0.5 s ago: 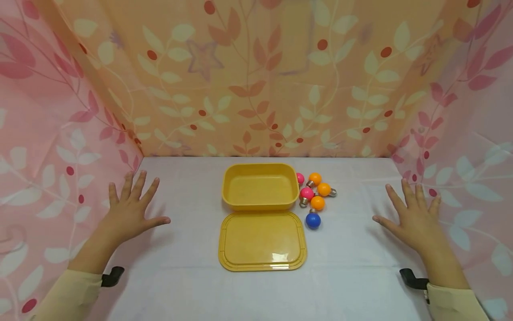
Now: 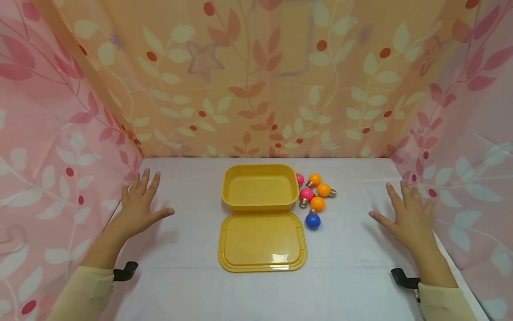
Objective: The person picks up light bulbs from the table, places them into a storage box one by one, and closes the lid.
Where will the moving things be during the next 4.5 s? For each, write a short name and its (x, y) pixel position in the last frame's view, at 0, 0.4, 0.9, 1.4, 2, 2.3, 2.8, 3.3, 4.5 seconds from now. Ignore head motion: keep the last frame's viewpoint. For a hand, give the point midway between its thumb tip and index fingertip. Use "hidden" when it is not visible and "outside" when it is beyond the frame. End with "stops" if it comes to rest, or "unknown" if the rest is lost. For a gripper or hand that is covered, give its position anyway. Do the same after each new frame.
left hand: (163, 193) (175, 191) (193, 190) (210, 189) (221, 191) (224, 193) stops
right hand: (381, 200) (377, 199) (371, 197) (362, 196) (352, 190) (346, 186) (340, 187) (336, 189) (336, 192)

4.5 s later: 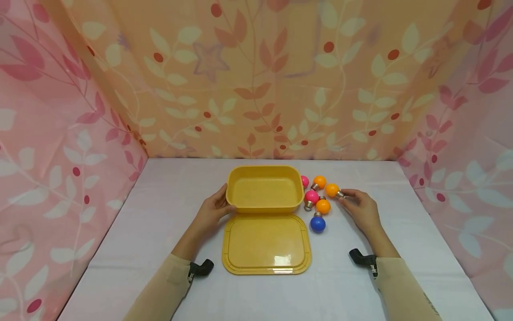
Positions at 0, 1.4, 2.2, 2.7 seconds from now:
orange light bulb: (333, 191) (301, 172) (275, 174) (259, 174)
right hand: (341, 195) (310, 174) (280, 171) (262, 169)

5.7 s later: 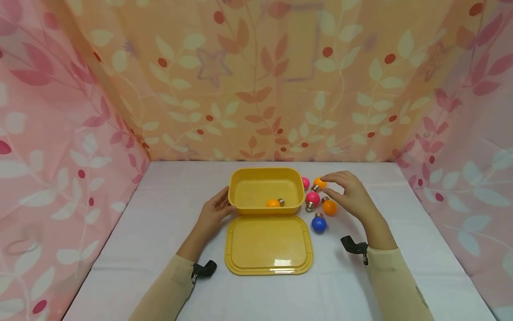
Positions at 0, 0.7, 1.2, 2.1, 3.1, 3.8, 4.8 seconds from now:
orange light bulb: (329, 207) (329, 207) (329, 207) (327, 206) (331, 198) (321, 186) (282, 172)
right hand: (322, 187) (329, 196) (327, 203) (324, 206) (327, 197) (318, 186) (278, 172)

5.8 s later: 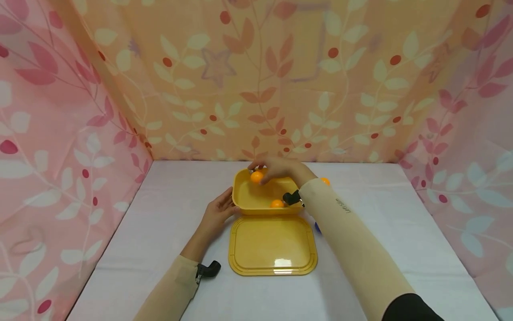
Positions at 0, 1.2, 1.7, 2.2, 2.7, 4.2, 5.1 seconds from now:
orange light bulb: (257, 177) (253, 192) (258, 183) stops
blue light bulb: (317, 228) (317, 228) (317, 228) (317, 228) (317, 228) (324, 225) (327, 221)
right hand: (253, 177) (248, 181) (259, 176) (280, 179) (301, 191) (322, 227) (327, 222)

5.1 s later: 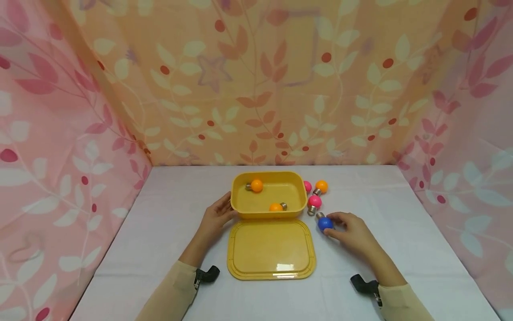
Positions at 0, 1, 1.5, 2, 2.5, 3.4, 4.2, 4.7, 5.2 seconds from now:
blue light bulb: (325, 223) (328, 206) (317, 198) (305, 186) (287, 179) (266, 179) (256, 185) (262, 194) (262, 194)
right hand: (325, 225) (329, 207) (320, 200) (307, 188) (289, 178) (266, 179) (256, 184) (250, 187) (255, 182)

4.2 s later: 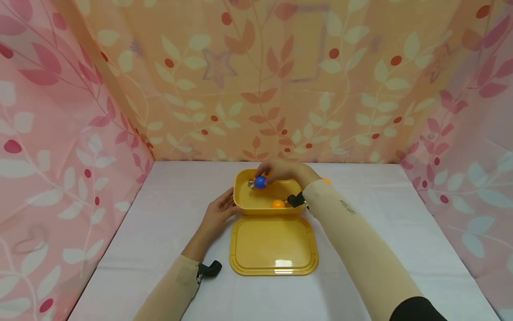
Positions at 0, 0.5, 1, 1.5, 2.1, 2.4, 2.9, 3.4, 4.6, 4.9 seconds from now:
blue light bulb: (260, 182) (266, 191) stops
right hand: (259, 181) (253, 184) (258, 179) (268, 181) (278, 193) (283, 194) (287, 192) (305, 183) (317, 199) (317, 201)

